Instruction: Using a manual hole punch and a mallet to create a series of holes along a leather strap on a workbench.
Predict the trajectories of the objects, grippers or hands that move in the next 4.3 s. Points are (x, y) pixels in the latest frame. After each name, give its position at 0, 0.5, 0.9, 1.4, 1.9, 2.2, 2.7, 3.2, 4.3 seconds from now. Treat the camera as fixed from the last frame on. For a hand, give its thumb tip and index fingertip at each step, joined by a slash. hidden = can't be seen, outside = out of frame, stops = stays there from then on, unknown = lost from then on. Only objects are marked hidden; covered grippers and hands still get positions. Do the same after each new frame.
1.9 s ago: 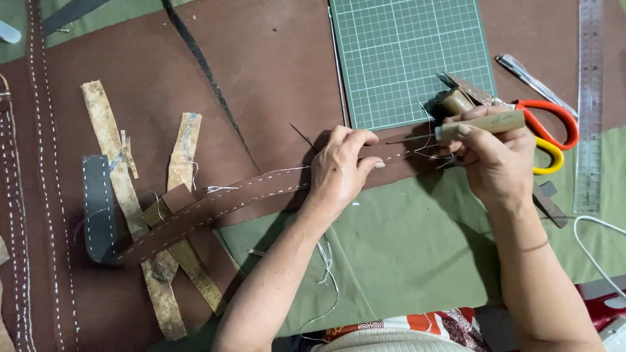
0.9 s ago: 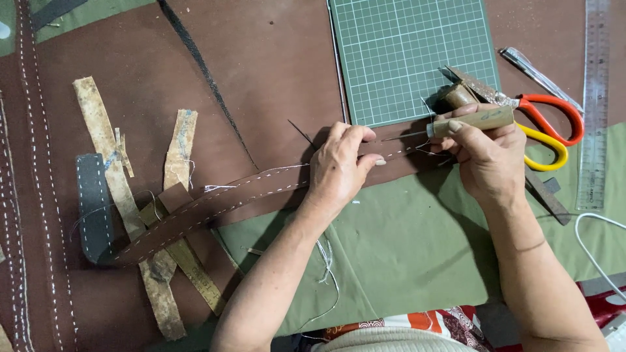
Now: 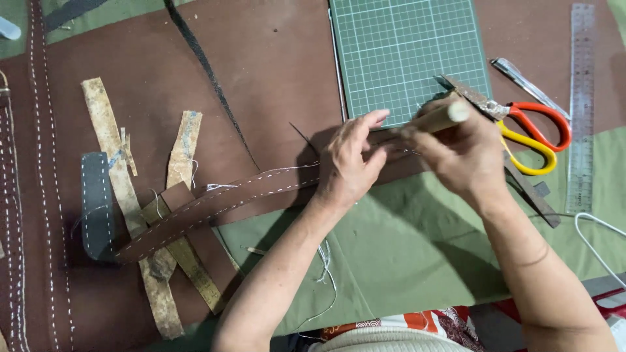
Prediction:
wooden-handled awl punch: (430, 121) (391, 127) (388, 129) (392, 133) (391, 127) (386, 130) (399, 130) (413, 134) (422, 131)
rusty metal mallet: (518, 181) (482, 140) (540, 76) outside (512, 141) (544, 236) stops
left hand: (385, 147)/(385, 116) (402, 138)/(388, 122) (399, 141)/(386, 129) (405, 145)/(385, 130) (397, 144)/(384, 127) (396, 144)/(380, 126) (377, 156)/(369, 132) (381, 157)/(374, 143) (385, 158)/(373, 142)
right hand: (406, 132)/(418, 120) (473, 163)/(500, 137) (534, 151)/(576, 95) (605, 123)/(590, 87) (511, 170)/(522, 136) (456, 169)/(471, 111) (401, 126)/(407, 111) (425, 119)/(441, 104) (396, 138)/(424, 105)

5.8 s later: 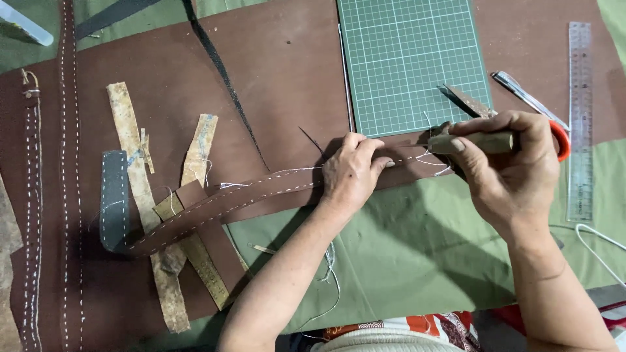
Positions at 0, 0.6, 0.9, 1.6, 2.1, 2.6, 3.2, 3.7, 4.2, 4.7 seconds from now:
wooden-handled awl punch: (464, 144) (450, 145) (449, 144) (441, 139) (399, 130) (406, 130) (406, 129) (406, 130) (401, 132) (410, 128)
rusty metal mallet: (442, 132) (442, 132) (442, 132) (442, 132) (462, 151) (475, 164) (480, 85) (512, 125) hidden hidden
left hand: (389, 162)/(379, 147) (389, 162)/(378, 146) (389, 162)/(378, 147) (388, 162)/(377, 146) (410, 134)/(406, 105) (422, 147)/(405, 128) (414, 145)/(408, 124) (415, 146)/(402, 123) (408, 145)/(399, 131) (406, 140)/(400, 124)
right hand: (455, 143)/(494, 127) (437, 141)/(469, 132) (438, 139)/(467, 131) (427, 137)/(455, 126) (403, 138)/(409, 119) (477, 183)/(494, 168) (501, 144)/(501, 81) (503, 152)/(522, 116) (426, 147)/(412, 106) (391, 134)/(415, 125)

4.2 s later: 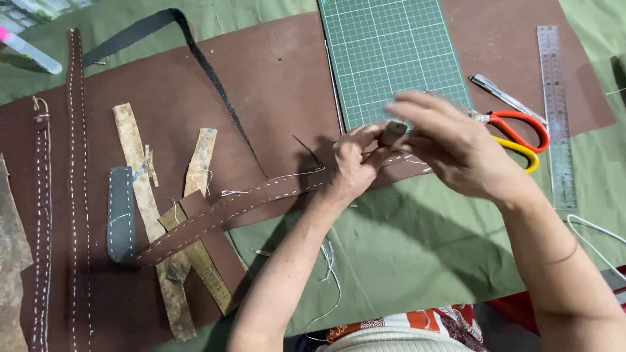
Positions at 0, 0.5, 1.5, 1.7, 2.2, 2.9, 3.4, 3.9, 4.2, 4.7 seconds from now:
wooden-handled awl punch: (390, 135) (397, 130) (488, 141) (465, 139) (457, 141) (453, 139) (411, 124) (407, 128) (403, 131) (405, 135)
rusty metal mallet: hidden hidden (450, 130) (450, 130) (450, 130) (450, 130) (460, 141) (470, 150) (551, 80) (435, 101)
left hand: (397, 146)/(388, 134) (395, 142)/(388, 127) (383, 167)/(377, 148) (384, 166)/(377, 148) (384, 165)/(377, 147) (384, 166)/(377, 149) (402, 139)/(396, 112) (409, 148)/(399, 127) stops
right hand: (412, 145)/(395, 109) (380, 136)/(401, 127) (485, 137)/(487, 132) (462, 133)/(460, 137) (452, 135)/(452, 138) (445, 134)/(446, 137) (394, 141)/(395, 132) (469, 171)/(484, 141) (534, 127)/(544, 117) (504, 137)/(480, 79)

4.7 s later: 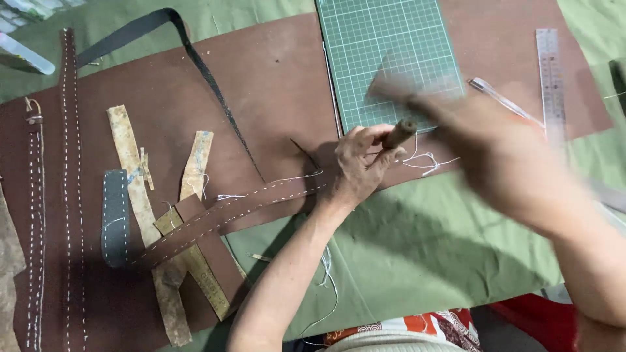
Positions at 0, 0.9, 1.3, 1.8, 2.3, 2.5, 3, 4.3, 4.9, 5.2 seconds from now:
wooden-handled awl punch: (397, 136) (399, 132) (412, 141) (463, 148) (454, 146) (452, 147) (451, 148) (388, 132) (396, 139) (395, 133)
rusty metal mallet: (425, 103) hidden hidden (536, 236) (536, 236) (536, 236) (536, 236) (471, 166) (413, 119) outside
left hand: (398, 148)/(391, 133) (379, 163)/(376, 144) (376, 163)/(373, 154) (378, 163)/(372, 153) (378, 163)/(371, 153) (378, 163)/(372, 154) (377, 164)/(372, 154) (407, 146)/(393, 132) (410, 147)/(398, 128) (410, 147)/(400, 129)
right hand: (494, 137)/(469, 81) (392, 143)/(394, 111) (399, 150)/(404, 134) (471, 138)/(472, 141) (458, 135)/(456, 141) (457, 136)/(456, 139) (456, 138)/(457, 141) (472, 188)/(494, 162) (494, 134)/(490, 95) (611, 116)/(588, 132)

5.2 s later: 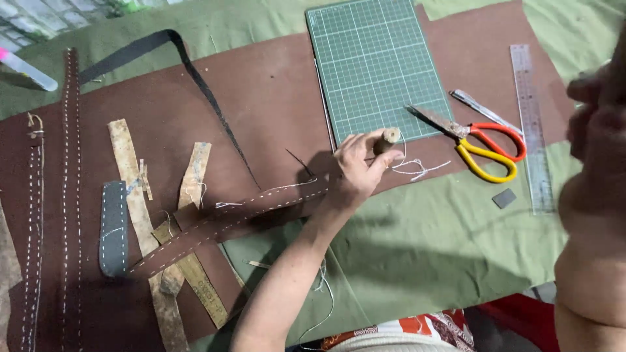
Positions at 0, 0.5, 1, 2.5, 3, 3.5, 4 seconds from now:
wooden-handled awl punch: (385, 143) (384, 140) (378, 144) (471, 150) (454, 154) (449, 154) (437, 136)
rusty metal mallet: (611, 88) (457, 162) hidden (490, 199) stops
left hand: (400, 156)/(390, 139) (401, 155)/(387, 134) (394, 157)/(384, 145) (382, 173)/(372, 157) (382, 172)/(372, 156) (378, 173)/(374, 156) (376, 174)/(373, 156)
right hand: (574, 125)/(557, 140) (466, 180)/(471, 155) (388, 146)/(370, 135) (455, 140)/(450, 149) (432, 149)/(432, 151) (426, 150)/(428, 149) (403, 141)/(410, 139)

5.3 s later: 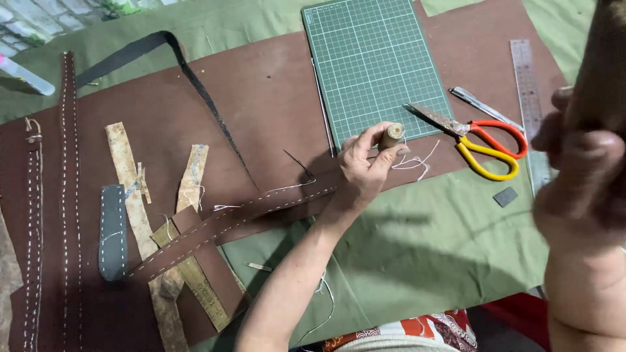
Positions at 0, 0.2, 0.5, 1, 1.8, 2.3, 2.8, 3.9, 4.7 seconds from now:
wooden-handled awl punch: (389, 139) (391, 146) (393, 147) (393, 138) (402, 134) (402, 141) (407, 147) (450, 127) (445, 128)
rusty metal mallet: (599, 83) (412, 118) (402, 126) (451, 159) hidden hidden hidden (531, 224) (531, 224)
left hand: (398, 142)/(398, 131) (400, 138)/(398, 135) (404, 141)/(404, 139) (404, 145)/(399, 127) (404, 146)/(395, 137) (404, 150)/(397, 133) (385, 164)/(381, 140) (383, 171)/(376, 153) (383, 171)/(377, 152)
right hand: (526, 135)/(506, 122) (438, 141)/(436, 88) (462, 148)/(423, 106) (457, 172)/(458, 145) (388, 136)/(404, 129) (391, 149)/(408, 137) (396, 157)/(394, 144) (427, 130)/(428, 140) (423, 132)/(424, 140)

